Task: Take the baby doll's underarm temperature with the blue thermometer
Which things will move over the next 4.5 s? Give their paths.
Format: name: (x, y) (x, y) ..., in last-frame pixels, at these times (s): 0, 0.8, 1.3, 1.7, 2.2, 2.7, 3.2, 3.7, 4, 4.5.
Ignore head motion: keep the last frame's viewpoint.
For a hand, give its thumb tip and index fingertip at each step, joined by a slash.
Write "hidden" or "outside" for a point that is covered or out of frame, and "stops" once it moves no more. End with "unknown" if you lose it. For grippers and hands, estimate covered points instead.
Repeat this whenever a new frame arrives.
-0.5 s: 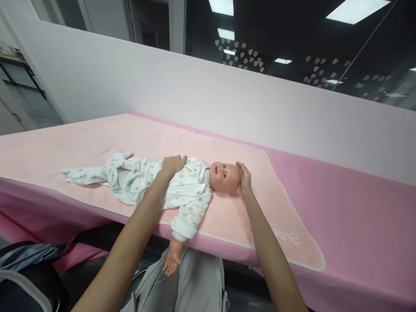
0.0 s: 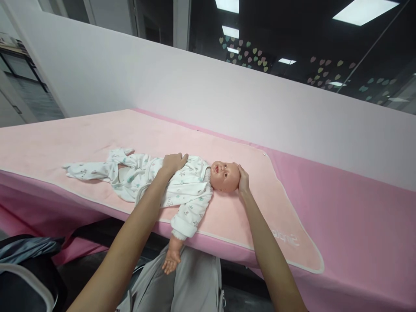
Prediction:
left hand: (187, 156)/(181, 161) (187, 156)/(182, 161) (187, 156)/(182, 160) (187, 156)/(184, 159) (187, 156)/(183, 159) (187, 156)/(183, 159) (186, 156)/(182, 160) (202, 170)/(203, 167) (194, 155)/(193, 158) (190, 151)/(191, 157)
right hand: (239, 164)/(235, 166) (239, 163)/(235, 164) (241, 164)/(237, 164) (241, 164)/(235, 166) (241, 164)/(238, 162) (240, 164)/(237, 165) (238, 164)/(233, 166) (238, 164)/(232, 168) (235, 164)/(233, 158) (200, 161)/(198, 161)

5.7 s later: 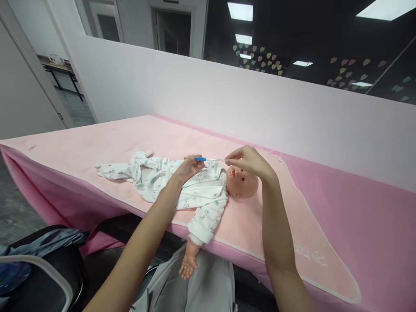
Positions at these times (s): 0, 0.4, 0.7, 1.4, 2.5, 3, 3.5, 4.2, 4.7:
blue-tipped glass thermometer: (211, 160) (210, 160) (210, 160) (211, 161) (211, 162) (212, 163) (218, 161) (236, 209) hidden
left hand: (197, 151)/(200, 158) (197, 150)/(199, 157) (198, 151)/(198, 156) (199, 156)/(199, 157) (202, 166)/(195, 163) (201, 166)/(194, 164) (208, 166)/(207, 161) (216, 173)/(217, 172) (215, 172)/(216, 171)
right hand: (228, 164)/(228, 166) (228, 164)/(226, 166) (230, 166)/(223, 167) (231, 168)/(225, 164) (232, 168)/(225, 163) (233, 171)/(227, 166) (231, 158)/(234, 160) (246, 223)/(241, 222) (227, 197)/(222, 196)

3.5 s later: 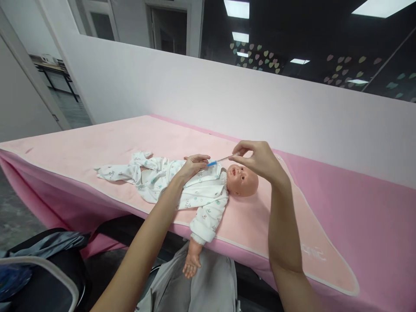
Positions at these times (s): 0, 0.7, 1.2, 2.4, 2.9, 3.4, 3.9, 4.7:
blue-tipped glass thermometer: (220, 160) (236, 208) hidden (238, 205) stops
left hand: (209, 166)/(208, 160) (217, 172)/(218, 171) (216, 172)/(217, 170) (216, 170)/(215, 172) (214, 178)/(214, 173) (214, 176)/(215, 172) (215, 177)/(215, 172) (208, 165)/(211, 159)
right hand: (232, 158)/(235, 159) (247, 220)/(242, 220) (228, 196)/(223, 195) (221, 173)/(221, 176) (220, 174)/(217, 177) (220, 176)/(217, 177) (218, 174)/(215, 175) (215, 168)/(210, 171)

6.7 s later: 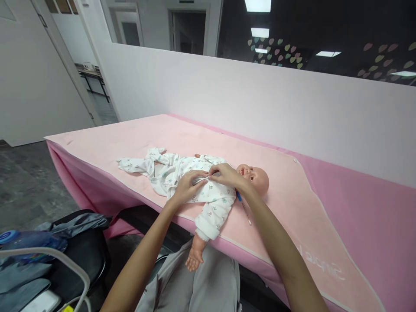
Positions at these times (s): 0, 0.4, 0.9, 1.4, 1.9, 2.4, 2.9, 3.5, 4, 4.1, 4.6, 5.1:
blue-tipped glass thermometer: (242, 205) (242, 205) (242, 205) (242, 205) (242, 205) (242, 205) (242, 205) (242, 205) (242, 205) (242, 205) (242, 205) (242, 195)
left hand: (207, 180)/(208, 177) (206, 179)/(208, 178) (203, 178)/(207, 179) (204, 177)/(206, 178) (190, 178)/(195, 179) (191, 183)/(193, 180) (189, 184)/(191, 181) (187, 183)/(189, 184) (187, 182)/(189, 185) (187, 181)/(188, 185) (191, 185)/(192, 181) (179, 179)/(182, 175)
right hand: (212, 178)/(209, 180) (213, 176)/(208, 179) (214, 174)/(206, 177) (209, 179)/(205, 176) (205, 181)/(196, 177) (192, 178)/(196, 180) (193, 178)/(197, 179) (192, 178)/(196, 180) (193, 179)/(196, 180) (193, 180)/(196, 180) (196, 181)/(195, 181) (229, 200)/(225, 197)

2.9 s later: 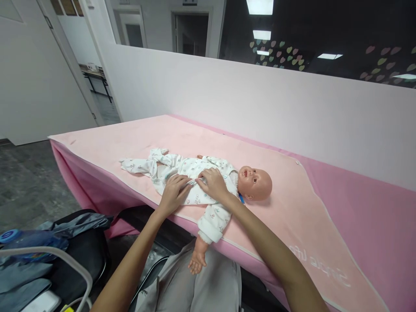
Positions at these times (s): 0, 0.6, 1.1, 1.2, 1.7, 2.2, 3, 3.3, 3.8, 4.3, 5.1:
blue-tipped glass thermometer: (244, 203) (244, 203) (244, 203) (244, 203) (244, 203) (245, 196) (248, 183) (245, 146) (252, 146) (268, 143) (251, 149)
left hand: (191, 185)/(193, 182) (189, 184)/(192, 185) (190, 183)/(191, 186) (190, 182)/(190, 187) (194, 186)/(194, 182) (181, 180)/(184, 176) (178, 183)/(182, 182) stops
right hand: (195, 179)/(199, 180) (194, 180)/(198, 181) (195, 181)/(198, 181) (195, 181)/(198, 181) (198, 182)/(197, 182) (232, 202)/(227, 199) (272, 173)/(278, 192) (261, 134)/(267, 149) (263, 141)/(270, 153) stops

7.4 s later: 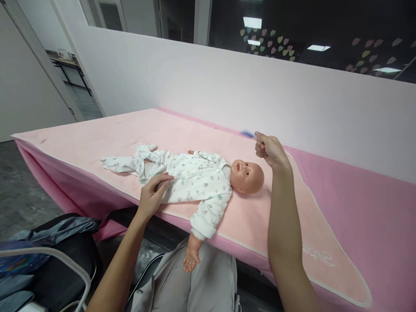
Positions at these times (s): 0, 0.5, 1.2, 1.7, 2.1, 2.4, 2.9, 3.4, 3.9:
blue-tipped glass thermometer: (251, 136) (243, 146) (245, 209) (242, 205) stops
left hand: (169, 182)/(173, 180) (168, 182)/(173, 180) (204, 178)/(209, 171) (214, 174)/(220, 171) (217, 171)/(220, 171) (216, 170)/(219, 172) (216, 170)/(221, 170) (216, 171)/(219, 172) (201, 155)/(203, 153)
right hand: (255, 134)/(264, 145) (261, 128)/(271, 146) (251, 215)/(252, 226) (216, 170)/(211, 162) (220, 173)/(216, 166) (218, 173)/(214, 168) stops

